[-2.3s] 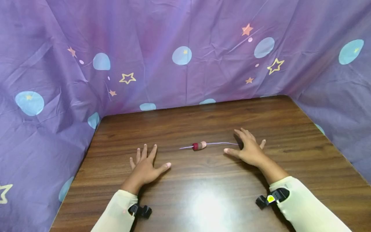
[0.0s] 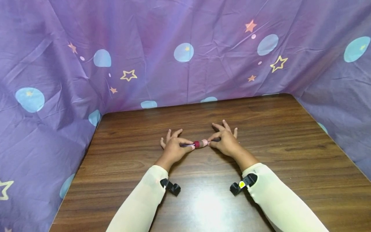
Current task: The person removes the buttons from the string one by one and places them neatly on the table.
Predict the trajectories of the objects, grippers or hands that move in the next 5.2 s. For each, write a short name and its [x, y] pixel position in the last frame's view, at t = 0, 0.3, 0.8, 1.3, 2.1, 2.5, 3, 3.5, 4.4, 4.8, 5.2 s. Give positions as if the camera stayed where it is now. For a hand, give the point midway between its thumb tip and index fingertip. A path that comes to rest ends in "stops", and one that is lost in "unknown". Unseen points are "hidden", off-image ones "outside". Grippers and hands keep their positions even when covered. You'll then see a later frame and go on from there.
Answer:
purple string threaded with buttons: [203, 144] [203, 144] [204, 143] [204, 140] [204, 140] [204, 140] [205, 139] [212, 138] stops
dark red button: [195, 145] [196, 145] [196, 145] [195, 142] [197, 141] [197, 140] [198, 140] [205, 138] [206, 138] [204, 139] [203, 139]
dark red button: [197, 144] [198, 144] [197, 144] [197, 142] [199, 141] [198, 140] [200, 140] [207, 138] hidden hidden hidden
left hand: [198, 145] [198, 146] [197, 145] [197, 142] [199, 141] [200, 141] [201, 141] [200, 138] [200, 137] [202, 137] [204, 138]

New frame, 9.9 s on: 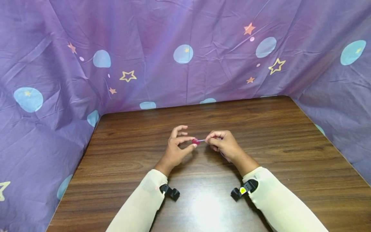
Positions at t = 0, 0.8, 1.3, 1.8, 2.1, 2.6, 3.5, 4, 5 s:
purple string threaded with buttons: [205, 140] [205, 138] [205, 138] [205, 137] [205, 136] [205, 135] [212, 140] [213, 139] [213, 137]
dark red button: [195, 141] [189, 139] [185, 137] [182, 136] stops
left hand: [200, 141] [194, 139] [190, 138] [187, 137] stops

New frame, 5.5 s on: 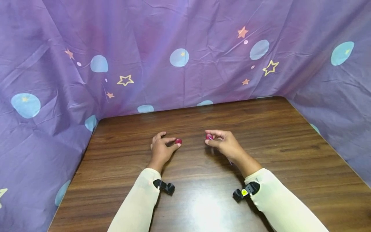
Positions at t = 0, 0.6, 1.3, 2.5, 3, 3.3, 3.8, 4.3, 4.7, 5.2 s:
purple string threaded with buttons: [212, 137] [212, 137] [211, 137] [208, 140] [207, 140] [207, 141] [206, 142] [204, 143] [202, 142] [203, 139]
dark red button: [209, 137] [209, 137] [207, 137] [203, 140] [201, 141] [200, 142] [198, 143] [198, 143] [196, 142] [193, 140]
left hand: [183, 141] [182, 139] [187, 134] [198, 138] [202, 140] [204, 142] [204, 143] [204, 143] [202, 142] [199, 140]
right hand: [210, 136] [211, 136] [211, 136] [208, 139] [207, 141] [205, 142] [206, 143] [207, 143] [208, 142] [210, 140]

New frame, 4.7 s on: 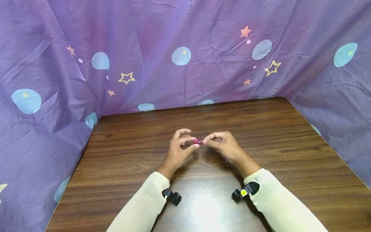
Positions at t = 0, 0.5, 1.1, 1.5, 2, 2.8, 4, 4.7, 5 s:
purple string threaded with buttons: [203, 141] [204, 139] [204, 138] [206, 136] [208, 135] [216, 135] stops
dark red button: [197, 141] [194, 139] [189, 136] [189, 138] [189, 138] [193, 137] stops
left hand: [203, 142] [200, 140] [195, 137] [194, 139] [195, 139] [199, 137] stops
right hand: [209, 141] [211, 139] [211, 139] [213, 137] [214, 136] [216, 136] [213, 134] stops

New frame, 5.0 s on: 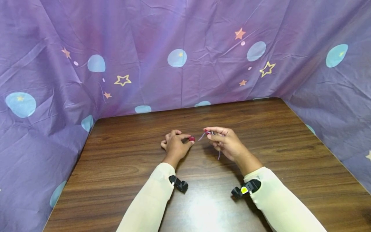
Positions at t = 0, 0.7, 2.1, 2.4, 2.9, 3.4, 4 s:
purple string threaded with buttons: [212, 133] [213, 134] [223, 137] [222, 137] [220, 140] [219, 143] [218, 144]
dark red button: [208, 132] [208, 134] [218, 136] [217, 136] [213, 140] [212, 144] [211, 144]
left hand: [197, 138] [197, 138] [193, 132] [195, 130] [211, 137] [214, 141] [215, 143]
right hand: [211, 133] [212, 134] [223, 138] [221, 138] [219, 142] [217, 146] [217, 146]

